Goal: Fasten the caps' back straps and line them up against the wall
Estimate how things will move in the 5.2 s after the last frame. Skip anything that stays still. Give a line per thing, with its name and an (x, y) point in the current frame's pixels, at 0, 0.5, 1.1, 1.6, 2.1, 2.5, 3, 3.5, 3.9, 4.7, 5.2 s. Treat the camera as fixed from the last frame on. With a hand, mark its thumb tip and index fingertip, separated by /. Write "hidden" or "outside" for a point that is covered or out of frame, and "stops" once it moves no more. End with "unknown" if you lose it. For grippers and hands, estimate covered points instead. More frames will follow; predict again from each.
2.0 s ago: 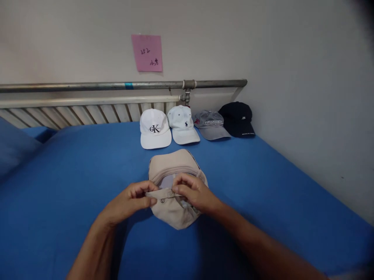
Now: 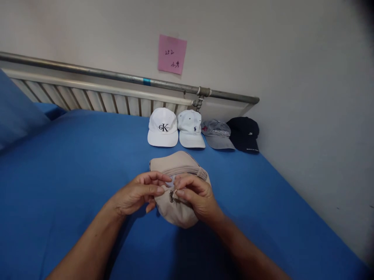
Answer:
left hand: (165, 189)/(170, 180) (166, 189)/(168, 181) (166, 188)/(167, 180) (165, 189)/(168, 181) (167, 193)/(168, 185) (168, 200)/(169, 188) (166, 194)/(168, 186) (169, 195)/(168, 197) (173, 200)/(167, 202) (169, 196)/(172, 194) (169, 194)/(173, 192)
right hand: (177, 192)/(180, 191) (179, 192)/(175, 197) (177, 193)/(175, 196) (173, 194)/(171, 185) (171, 199)/(172, 190) (173, 198)/(175, 194) (173, 195)/(172, 191) (182, 195)/(178, 191) (180, 200)/(173, 194) (175, 202)/(173, 196) (171, 207)/(173, 203)

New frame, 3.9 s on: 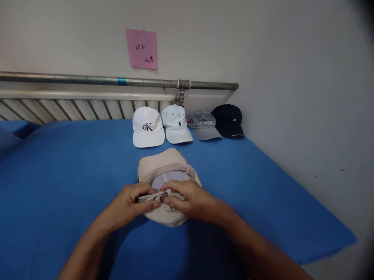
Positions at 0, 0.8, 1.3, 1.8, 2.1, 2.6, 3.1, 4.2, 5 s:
beige baseball cap: (169, 185) (169, 184) (169, 186) (169, 187) (170, 187) (168, 187) (164, 187) (162, 185) (162, 182)
left hand: (159, 202)/(155, 204) (155, 198)/(160, 195) (155, 196)/(161, 192) (154, 191)/(158, 190) (156, 198)/(156, 195) (150, 193)/(156, 193) (157, 198)/(157, 197) (155, 193)/(159, 190) (153, 203)/(156, 187)
right hand: (166, 200)/(159, 195) (161, 203)/(160, 197) (160, 208)/(162, 204) (155, 212)/(161, 208) (157, 208)/(161, 203) (161, 201)/(166, 202) (163, 199)/(167, 202) (163, 201)/(165, 203) (165, 192)/(160, 192)

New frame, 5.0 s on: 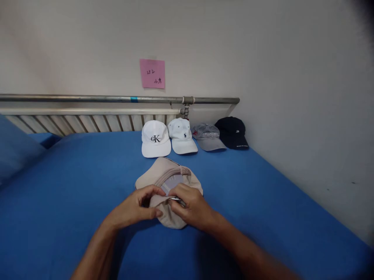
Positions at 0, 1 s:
left hand: (161, 210)/(164, 196) (162, 216)/(162, 218)
right hand: (173, 201)/(168, 201) (173, 211)/(168, 204)

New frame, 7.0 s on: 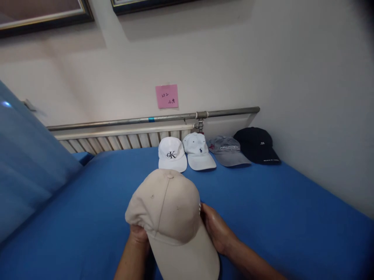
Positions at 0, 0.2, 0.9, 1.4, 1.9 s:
beige baseball cap: hidden (179, 215) (185, 206) (183, 210) (188, 203)

